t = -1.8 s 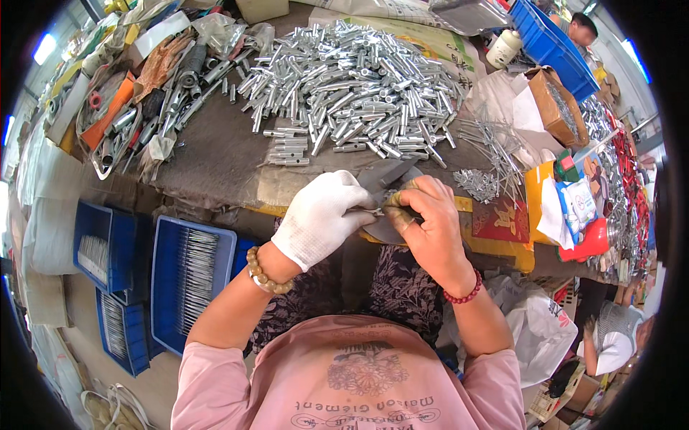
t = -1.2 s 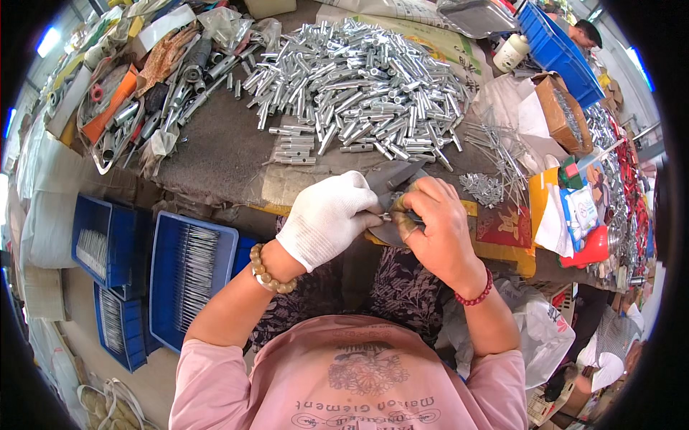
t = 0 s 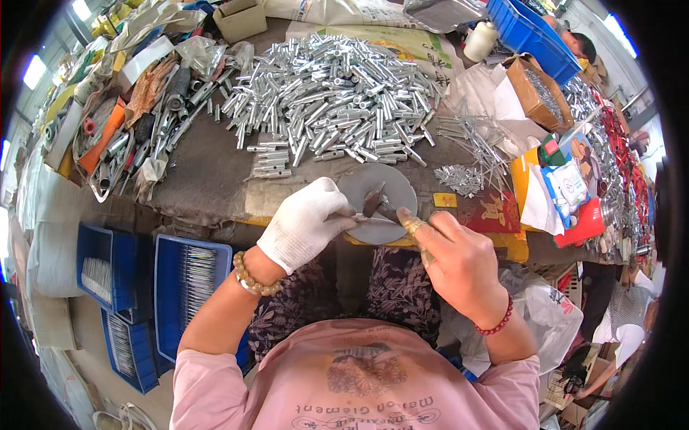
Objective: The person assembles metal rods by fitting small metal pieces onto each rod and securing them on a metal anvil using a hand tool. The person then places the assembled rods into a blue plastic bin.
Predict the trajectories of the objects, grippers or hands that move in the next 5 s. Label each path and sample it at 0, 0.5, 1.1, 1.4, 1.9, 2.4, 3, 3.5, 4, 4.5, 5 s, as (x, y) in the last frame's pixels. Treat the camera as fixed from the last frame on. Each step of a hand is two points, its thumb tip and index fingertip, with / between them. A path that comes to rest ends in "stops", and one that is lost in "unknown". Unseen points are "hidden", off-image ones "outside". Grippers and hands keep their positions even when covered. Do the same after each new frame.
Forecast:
hammer with dark handle: (391, 213) (417, 213) (386, 228) (408, 205) (403, 187) stops
short silver metal sleeve: (357, 218) (358, 218) (353, 219) (353, 220) (350, 224) (341, 227) (204, 276) (189, 282) hidden hidden hidden
thin metal rod: (381, 220) (389, 221) (399, 219) (384, 217) (369, 243) (353, 260) (213, 278) (202, 285) hidden hidden hidden
left hand: (348, 226)/(346, 216) (349, 226)/(347, 217) (346, 229)/(347, 219) (343, 229)/(344, 218) (342, 225)/(345, 211) (333, 244)/(319, 213) (213, 277)/(201, 274) (195, 279)/(185, 282) (181, 218)/(175, 214) (275, 182)/(265, 172) (283, 183)/(277, 176)
right hand: (426, 247)/(403, 216) (430, 254)/(417, 220) (422, 258)/(414, 231) (421, 241)/(414, 205) (387, 263)/(390, 251) (357, 287)/(359, 277) (407, 217)/(399, 199) (412, 212)/(406, 195) (391, 233)/(382, 218) (434, 239)/(434, 224) (490, 182)/(482, 178)

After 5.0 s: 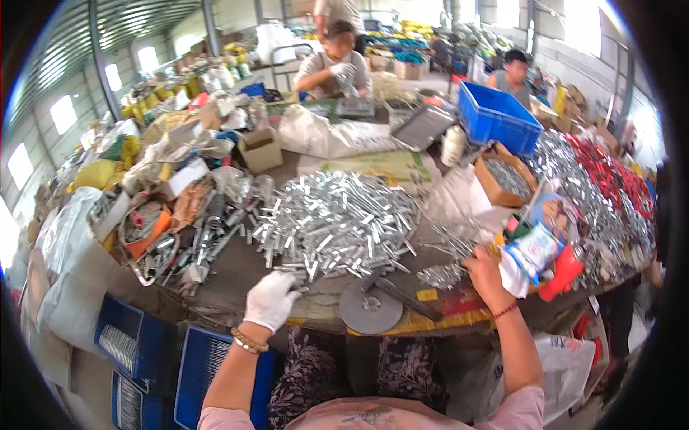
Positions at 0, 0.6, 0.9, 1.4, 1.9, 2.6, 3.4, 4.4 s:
short silver metal sleeve: (298, 288) (362, 315) (359, 313) (354, 315) (356, 319) (358, 319) (344, 318) (363, 317)
thin metal rod: (465, 258) (387, 313) (375, 312) (375, 314) (371, 318) (369, 319) (365, 315) (378, 317)
left hand: (300, 292)/(295, 286) (359, 319)/(355, 314) (357, 318)/(353, 312) (354, 321)/(347, 313) (350, 324)/(351, 317) (351, 324)/(352, 316) (339, 321)/(337, 316) (357, 319)/(355, 314)
right hand: (471, 267)/(464, 265) (396, 320)/(397, 311) (389, 319)/(385, 313) (395, 321)/(392, 319) (390, 326)/(386, 320) (383, 326)/(385, 322) (414, 282)/(416, 282) (385, 312)/(381, 284)

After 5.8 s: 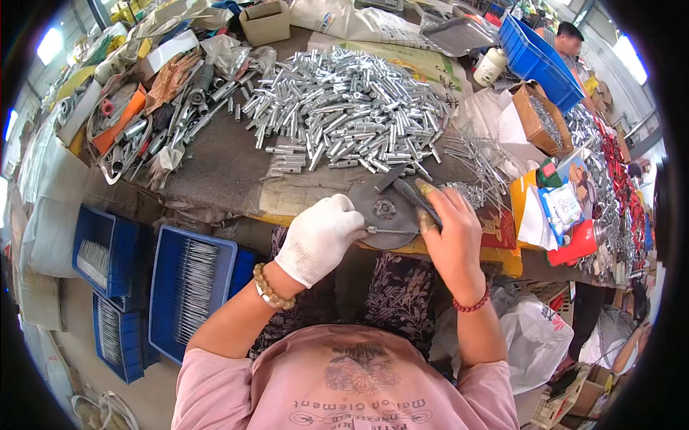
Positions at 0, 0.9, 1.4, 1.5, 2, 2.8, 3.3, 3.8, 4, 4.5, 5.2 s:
hammer with dark handle: (410, 197) (396, 235) (423, 220) (413, 215) (407, 208) stops
short silver metal sleeve: (368, 229) (366, 229) (369, 231) (367, 233) (366, 229) (238, 241) (191, 281) hidden hidden hidden hidden
thin metal rod: (396, 231) (411, 235) (397, 238) (396, 239) (377, 256) (257, 267) (205, 286) hidden hidden hidden hidden
short silver metal sleeve: hidden hidden hidden hidden hidden hidden hidden hidden hidden (287, 165) (342, 202)
left hand: (362, 235)/(361, 228) (359, 236)/(363, 225) (359, 236)/(362, 227) (357, 236)/(361, 227) (351, 236)/(358, 220) (244, 254)/(228, 238) (195, 278)/(186, 280) (171, 249)/(168, 249) (229, 199)/(224, 194) (288, 175)/(283, 160) (334, 209)/(329, 200)
right hand: (422, 219)/(421, 190) (426, 260)/(413, 229) (431, 246)/(427, 214) (423, 237)/(418, 210) (383, 276)/(388, 261) (399, 242)/(403, 204) (409, 232)/(413, 199) (399, 244)/(393, 212) (391, 253)/(385, 224) (435, 246)/(413, 228) (489, 201)/(491, 190)

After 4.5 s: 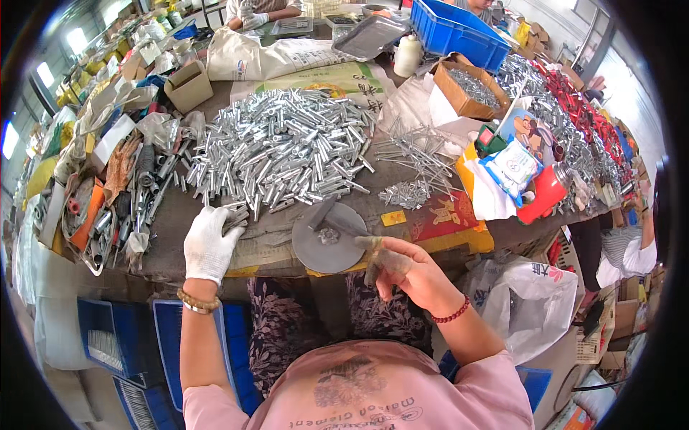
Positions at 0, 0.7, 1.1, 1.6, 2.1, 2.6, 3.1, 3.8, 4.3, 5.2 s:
short silver metal sleeve: (235, 223) (288, 242) (320, 253) (319, 255) (315, 257) (316, 258) (314, 260) (313, 262) (317, 260) (317, 256)
thin metal rod: hidden (432, 171) (428, 170) (361, 235) (328, 255) (327, 256) (342, 253) (342, 255) (343, 256) hidden
left hand: (239, 231)/(230, 219) (283, 251)/(275, 244) (318, 261)/(314, 252) (317, 262)/(314, 253) (309, 265)/(306, 255) (312, 265)/(309, 256) stops
right hand: (381, 255)/(358, 245) (435, 187)/(433, 177) (436, 188)/(429, 185) (386, 235)/(380, 231) (353, 261)/(349, 260) (347, 263)/(345, 263) (423, 209)/(423, 202) (423, 207)/(426, 200) (417, 215)/(423, 208) (325, 252)/(307, 229)

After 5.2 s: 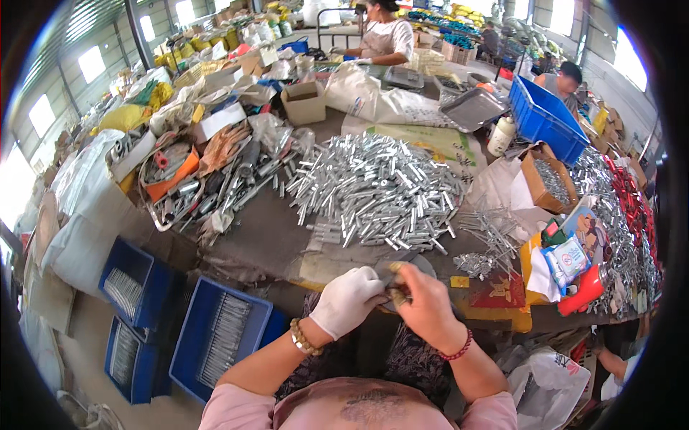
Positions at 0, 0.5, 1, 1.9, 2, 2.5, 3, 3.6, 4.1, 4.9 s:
hammer with dark handle: (416, 268) (416, 268) (425, 271) (420, 288) (431, 294) (413, 295) (428, 272) stops
short silver metal sleeve: (385, 295) (391, 297) (387, 295) (387, 293) (388, 295) (387, 289) (386, 298) (384, 296) (374, 292) (217, 323)
thin metal rod: hidden hidden (408, 299) (410, 298) (411, 300) (425, 292) (404, 300) (395, 317) (380, 318) (222, 303)
left hand: (381, 301)/(378, 293) (386, 300)/(382, 294) (384, 300)/(380, 294) (381, 298)/(381, 290) (381, 301)/(382, 293) (381, 296)/(382, 288) (383, 303)/(380, 297) (375, 304)/(377, 282) (368, 305)/(361, 281) (224, 328)/(214, 322)
right hand: (397, 292)/(392, 268) (407, 297)/(394, 275) (427, 289)/(423, 269) (440, 315)/(433, 291) (439, 320)/(431, 294) (428, 319)/(418, 295) (424, 307)/(424, 295) (398, 334)/(398, 327) (381, 336)/(380, 330) (418, 293)/(440, 265)

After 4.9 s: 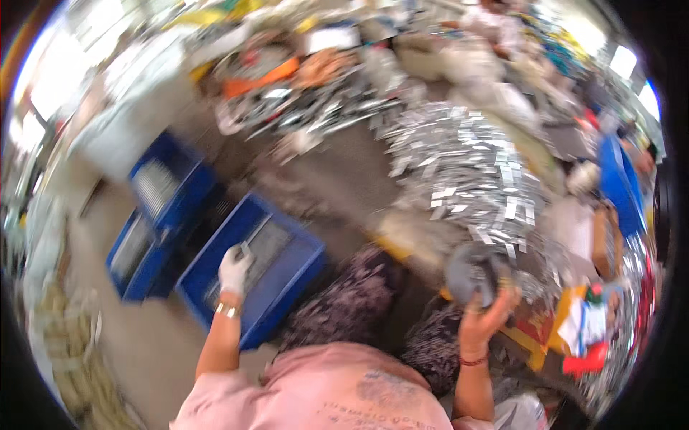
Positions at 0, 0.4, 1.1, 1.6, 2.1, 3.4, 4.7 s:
short silver metal sleeve: (245, 248) (245, 266) hidden hidden hidden hidden hidden
thin metal rod: (258, 229) (260, 280) hidden hidden hidden hidden hidden
short silver metal sleeve: hidden hidden hidden hidden (445, 252) (449, 280) (447, 282)
thin metal rod: hidden hidden hidden hidden (543, 292) (460, 289) (469, 296)
left hand: (252, 256)/(242, 246) (249, 269)/(239, 263) (245, 224)/(240, 223) (427, 218)/(423, 206) (438, 253)/(430, 246) (445, 285)/(450, 277) (440, 283)/(445, 277)
right hand: (474, 293)/(502, 274) (496, 289)/(519, 276) (473, 291)/(498, 271) (465, 301)/(491, 278) (537, 306)/(542, 297) (474, 308)/(474, 300) (512, 291)/(512, 285)

